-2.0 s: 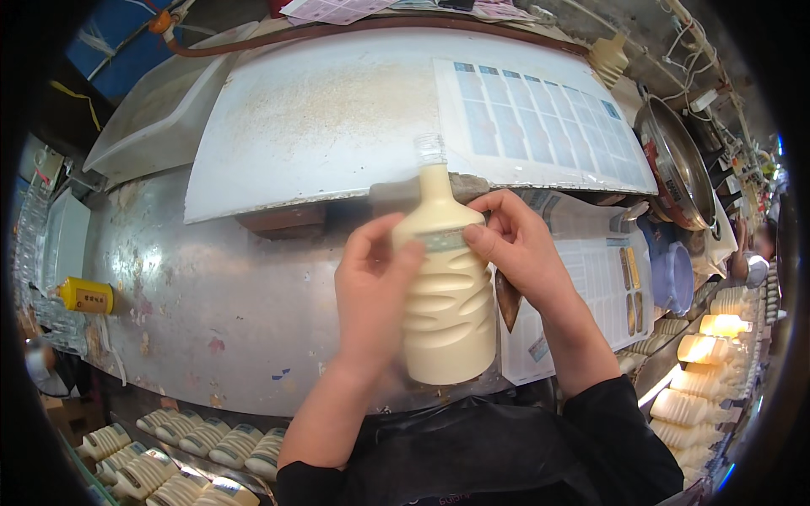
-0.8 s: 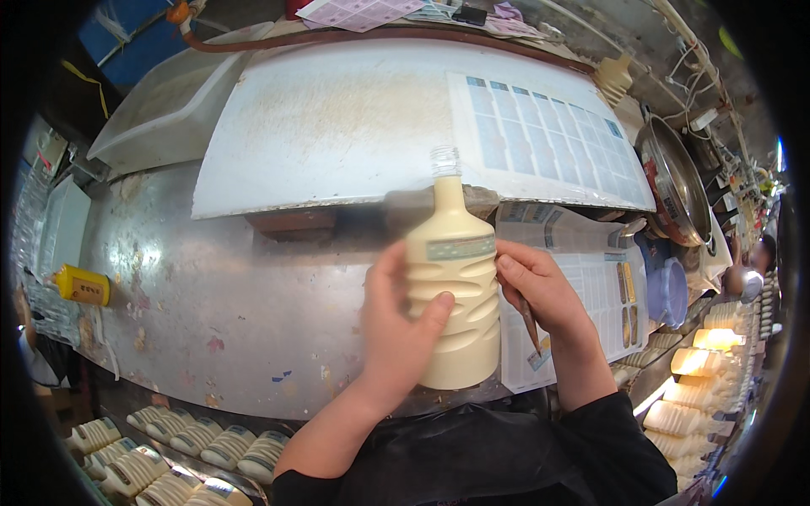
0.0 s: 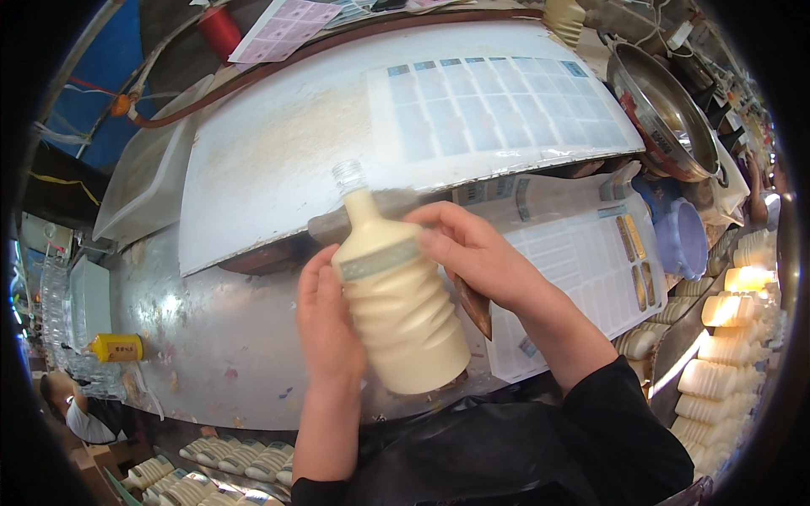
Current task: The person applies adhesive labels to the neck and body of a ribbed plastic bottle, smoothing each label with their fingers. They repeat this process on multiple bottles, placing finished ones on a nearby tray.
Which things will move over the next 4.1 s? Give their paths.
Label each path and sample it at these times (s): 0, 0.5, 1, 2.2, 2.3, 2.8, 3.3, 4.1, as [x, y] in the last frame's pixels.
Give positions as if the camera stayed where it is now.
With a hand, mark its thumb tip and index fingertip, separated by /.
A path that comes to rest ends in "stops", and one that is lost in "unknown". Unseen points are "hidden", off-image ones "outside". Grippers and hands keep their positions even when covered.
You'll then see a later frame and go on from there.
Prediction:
brown flat scraper: [476, 306] [466, 309] [466, 307] [486, 321] [488, 326] [480, 359] [474, 319] [465, 298]
grey-green strip label: [380, 261] [380, 261] [383, 260] [401, 252] [403, 255] [386, 278] [377, 256] [385, 258]
left hand: [327, 266]/[337, 248] [330, 263]/[336, 249] [335, 263]/[341, 248] [421, 309]/[370, 261] [419, 313]/[370, 263] [398, 330]/[357, 270] [379, 302]/[344, 257] [345, 261]/[343, 242]
right hand: [414, 238]/[404, 220] [407, 241]/[408, 227] [412, 240]/[411, 228] [445, 263]/[425, 245] [447, 267]/[427, 245] [441, 289]/[427, 246] [425, 258]/[419, 232] [412, 232]/[418, 229]

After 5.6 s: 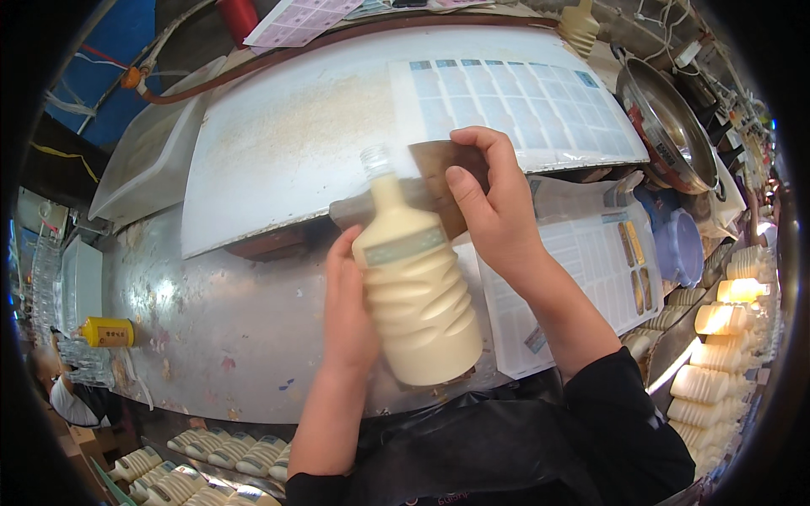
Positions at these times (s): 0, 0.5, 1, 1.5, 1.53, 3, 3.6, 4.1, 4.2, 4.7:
cream ribbed bottle: [415, 288] [411, 288] [413, 291] [420, 287] [420, 286] [412, 288] [409, 247] [416, 286] stops
brown flat scraper: [443, 180] [387, 186] [366, 188] [438, 185] [438, 184] [472, 230] [432, 210] [392, 190] [427, 190] [429, 192]
grey-green strip label: [404, 247] [392, 250] [404, 246] [415, 243] [415, 242] [399, 242] [415, 236] [382, 251] [399, 246] [396, 244]
left hand: [361, 254]/[359, 229] [429, 284]/[363, 234] [432, 278]/[365, 231] [375, 242]/[375, 231] [373, 242]/[375, 231] [419, 314]/[358, 263] [422, 300]/[388, 276] [444, 315]/[380, 254] [444, 316]/[381, 253] [437, 314]/[353, 252]
right hand: [455, 169]/[456, 136] [406, 188]/[400, 153] [383, 208]/[373, 166] [454, 184]/[448, 152] [454, 183]/[449, 152] [476, 200]/[462, 201] [383, 323]/[377, 312] [408, 195]/[403, 151] [439, 194]/[436, 152] [446, 194]/[447, 155]

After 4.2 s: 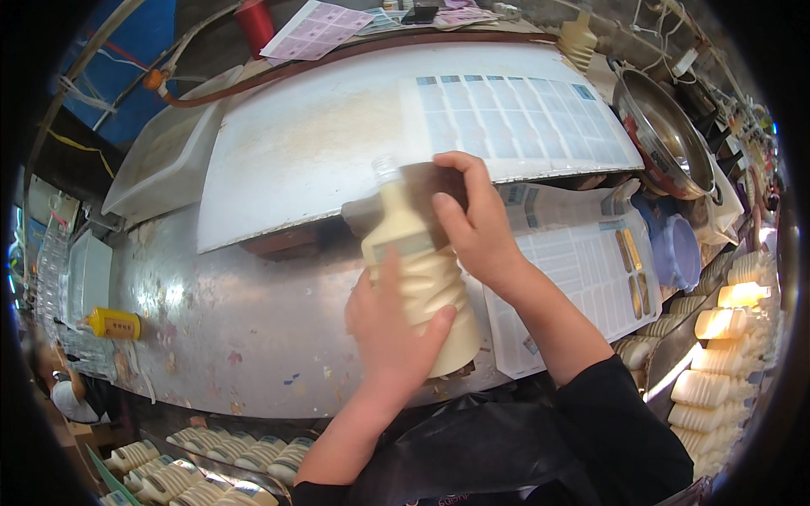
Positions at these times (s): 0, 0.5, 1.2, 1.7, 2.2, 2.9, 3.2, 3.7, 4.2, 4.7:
cream ribbed bottle: [420, 283] [417, 284] [450, 261] [424, 276] [418, 280] [417, 284] [413, 284] [413, 288] [414, 280] [415, 274]
brown flat scraper: [432, 194] [434, 196] [352, 202] [446, 186] [437, 251] [465, 232] [568, 170] [575, 157] hidden hidden
grey-green strip label: [405, 245] [402, 243] [411, 238] [417, 234] [391, 243] [402, 235] [396, 240] [393, 251] [398, 236] [405, 226]
blue barcode label: [583, 92] [583, 92] [583, 92] [583, 92] [583, 92] [583, 92] [583, 92] [559, 100] [567, 149] [449, 348]
left hand: [446, 313]/[388, 251] [439, 311]/[362, 249] [454, 306]/[400, 244] [440, 305]/[377, 237] [439, 300]/[362, 248] [429, 332]/[371, 273] [436, 346]/[363, 290] [440, 359]/[362, 301] [425, 347]/[365, 299] [415, 358]/[378, 307]
right hand: [443, 197]/[441, 159] [449, 198]/[451, 163] [359, 203]/[361, 186] [455, 189]/[460, 155] [450, 250]/[443, 230] [485, 230]/[483, 211] [574, 120]/[573, 127] [572, 123]/[568, 123] [576, 177]/[574, 158] [488, 348]/[466, 342]

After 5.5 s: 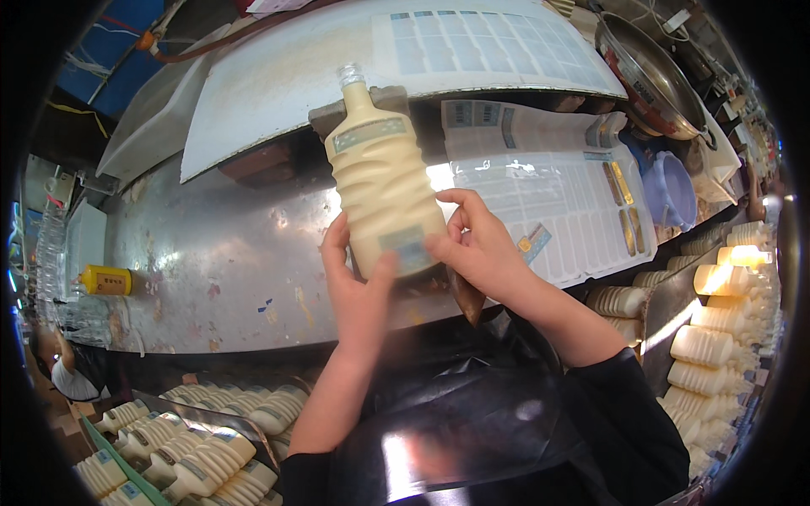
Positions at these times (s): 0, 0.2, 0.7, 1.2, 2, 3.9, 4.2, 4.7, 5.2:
brown flat scraper: [467, 296] [464, 294] [463, 296] [464, 294] [465, 296] [448, 213] [417, 218] [433, 222] [464, 298]
left hand: [389, 254]/[346, 215] [391, 255]/[346, 214] [392, 255]/[345, 215] [392, 255]/[345, 215] [387, 251]/[345, 214] [410, 262]/[345, 213] [379, 254]/[346, 214] [382, 243]/[343, 213] [399, 256]/[346, 222]
right hand: [431, 241]/[441, 201] [422, 245]/[440, 204] [420, 246]/[438, 207] [419, 245]/[439, 207] [420, 248]/[436, 206] [446, 211]/[440, 187] [426, 242]/[419, 220] [450, 225]/[447, 195] [428, 245]/[432, 211]

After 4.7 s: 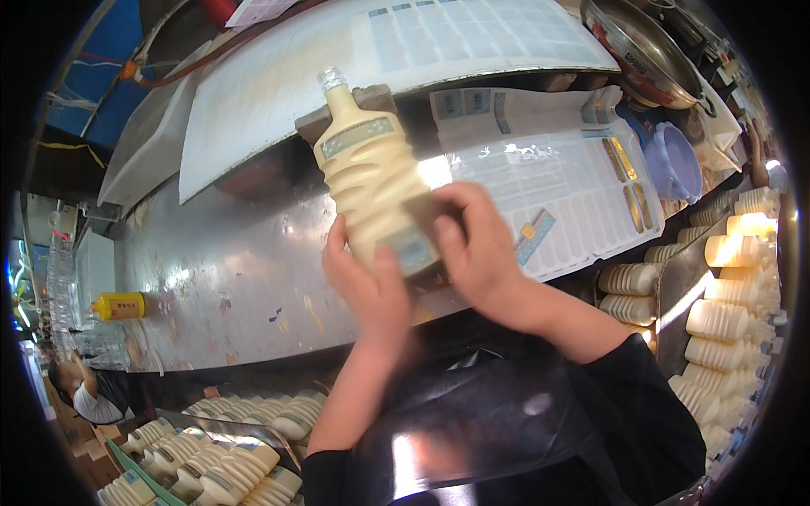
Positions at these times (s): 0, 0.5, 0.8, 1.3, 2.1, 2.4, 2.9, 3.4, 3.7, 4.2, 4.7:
brown flat scraper: [428, 220] [468, 292] [474, 278] [461, 279] [383, 282] [410, 261] [444, 234] [428, 217] [413, 223] [381, 261] [483, 194]
left hand: [380, 246]/[339, 220] [399, 257]/[343, 229] [387, 250]/[339, 225] [386, 243]/[341, 218] [350, 247]/[356, 235] [340, 253]/[356, 233] [392, 256]/[345, 227] [383, 240]/[338, 220] [378, 238]/[339, 218] [343, 237]/[341, 218] [412, 267]/[357, 224]
right hand: [446, 221]/[440, 191] [426, 243]/[428, 207] [425, 231]/[428, 206] [420, 231]/[427, 208] [421, 302]/[394, 294] [403, 302]/[385, 290] [444, 226]/[455, 199] [431, 213]/[434, 189] [433, 226]/[425, 215] [413, 308]/[383, 293] [485, 183]/[475, 172]

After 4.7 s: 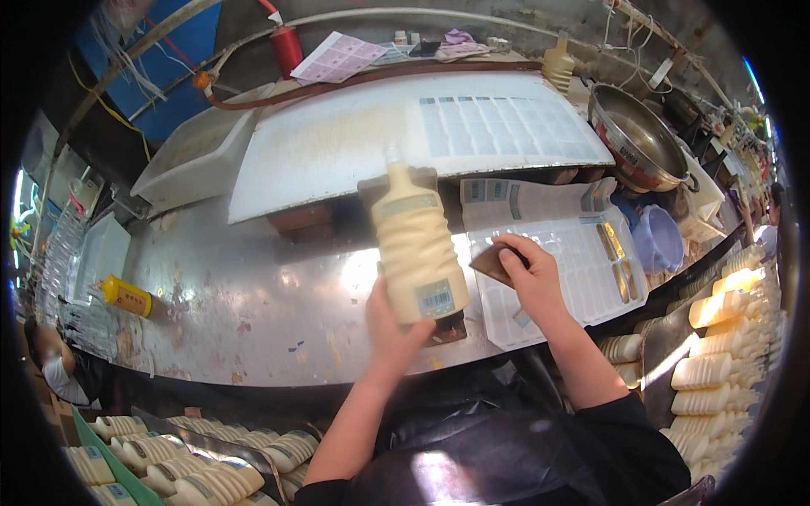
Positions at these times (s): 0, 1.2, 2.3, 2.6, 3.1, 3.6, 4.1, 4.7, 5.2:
brown flat scraper: [497, 263] [558, 323] [569, 346] [596, 342] [588, 345] [586, 354] [587, 355] [561, 360] [515, 365]
gold strip label: [621, 282] [621, 282] [621, 282] [621, 282] [616, 284] [616, 285] [614, 287] [599, 312] [486, 279]
left hand: [431, 320]/[389, 277] [412, 320]/[400, 279] [412, 318]/[378, 276] [409, 317]/[383, 278] [388, 303]/[368, 267] [387, 303]/[375, 273] [376, 306]/[370, 281] [419, 312]/[418, 289] [472, 293]/[471, 272]
right hand: [500, 254]/[493, 246] [551, 282]/[555, 272] [568, 311]/[574, 297] [601, 309]/[610, 296] [606, 313]/[606, 301] [599, 322]/[602, 304] [602, 327]/[601, 306] [591, 328]/[590, 323] [498, 301]/[476, 280]

